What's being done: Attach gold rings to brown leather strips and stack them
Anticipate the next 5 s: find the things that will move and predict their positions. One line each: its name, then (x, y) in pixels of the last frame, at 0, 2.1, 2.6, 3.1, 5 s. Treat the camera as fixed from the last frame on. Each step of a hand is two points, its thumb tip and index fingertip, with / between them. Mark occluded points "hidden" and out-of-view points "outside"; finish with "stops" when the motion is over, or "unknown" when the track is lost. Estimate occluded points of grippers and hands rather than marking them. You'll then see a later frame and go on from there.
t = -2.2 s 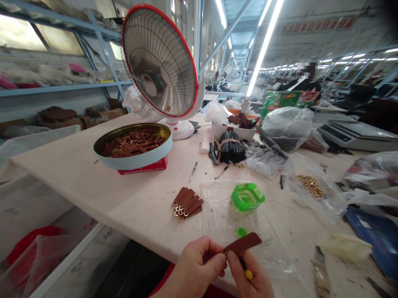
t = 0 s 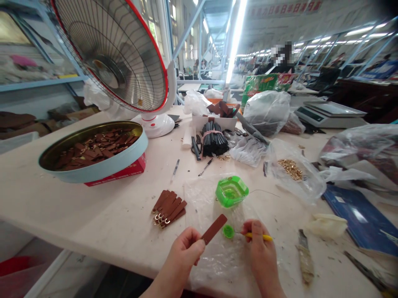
yellow-handled awl: (261, 238) hidden hidden (217, 285) outside
brown leather strip with gold ring: hidden hidden hidden (202, 251) (227, 268)
left hand: (204, 244)/(199, 249) (109, 173)/(114, 176) (97, 148)/(97, 146) (177, 294)/(170, 283) outside

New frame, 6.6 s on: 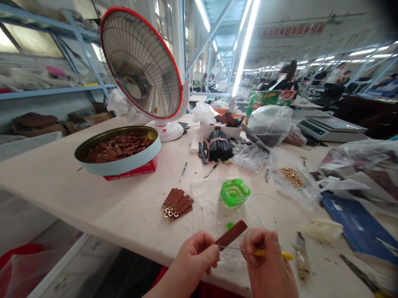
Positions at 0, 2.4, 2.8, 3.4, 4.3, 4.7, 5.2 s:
yellow-handled awl: (267, 253) hidden (223, 246) (222, 261) (226, 264) (228, 265) (256, 226)
brown leather strip with gold ring: hidden (119, 138) (203, 234) (220, 236) (225, 241) (225, 239) (215, 217)
left hand: (222, 249)/(216, 255) (124, 145)/(125, 145) (188, 248)/(200, 243) (199, 255)/(194, 263) (211, 256)/(199, 259) (210, 252)/(211, 257) (207, 226)/(205, 233)

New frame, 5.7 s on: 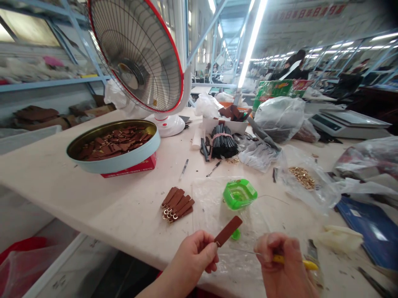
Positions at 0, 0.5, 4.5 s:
yellow-handled awl: (286, 261) outside outside
brown leather strip with gold ring: (228, 232) (229, 255) hidden
left hand: (219, 245)/(215, 250) (216, 277)/(213, 280) (180, 290)/(195, 273)
right hand: (288, 237)/(268, 253) (300, 268)/(272, 285) outside/(187, 297)

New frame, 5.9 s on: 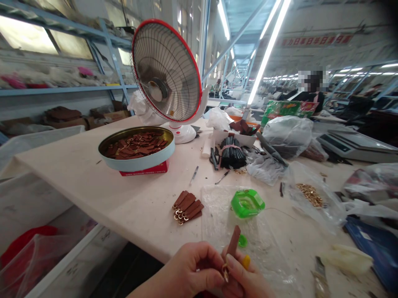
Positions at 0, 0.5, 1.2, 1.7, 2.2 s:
yellow-handled awl: (246, 262) (247, 278) (242, 275) (278, 248) (294, 263)
brown leather strip with gold ring: (232, 248) (242, 252) (237, 252) (232, 230) (237, 233)
left hand: (228, 284)/(221, 272) (227, 275)/(214, 273) (218, 261)/(222, 269) (222, 236)/(219, 245) (227, 242)/(223, 249)
right hand: (227, 255)/(222, 266) (224, 259)/(221, 260) (223, 255)/(219, 260) (277, 233)/(263, 237) (294, 242)/(276, 251)

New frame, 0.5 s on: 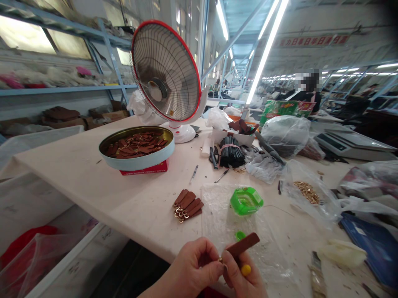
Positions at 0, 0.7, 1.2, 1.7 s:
yellow-handled awl: (246, 270) (241, 268) (275, 243) (291, 256)
brown leather strip with gold ring: (241, 246) (236, 246) (232, 226) (236, 229)
left hand: (227, 267)/(214, 266) (218, 255)/(221, 262) (222, 231)/(219, 241) (226, 237)/(223, 245)
right hand: (224, 252)/(221, 255) (223, 249)/(219, 254) (275, 228)/(261, 233) (291, 236)/(273, 245)

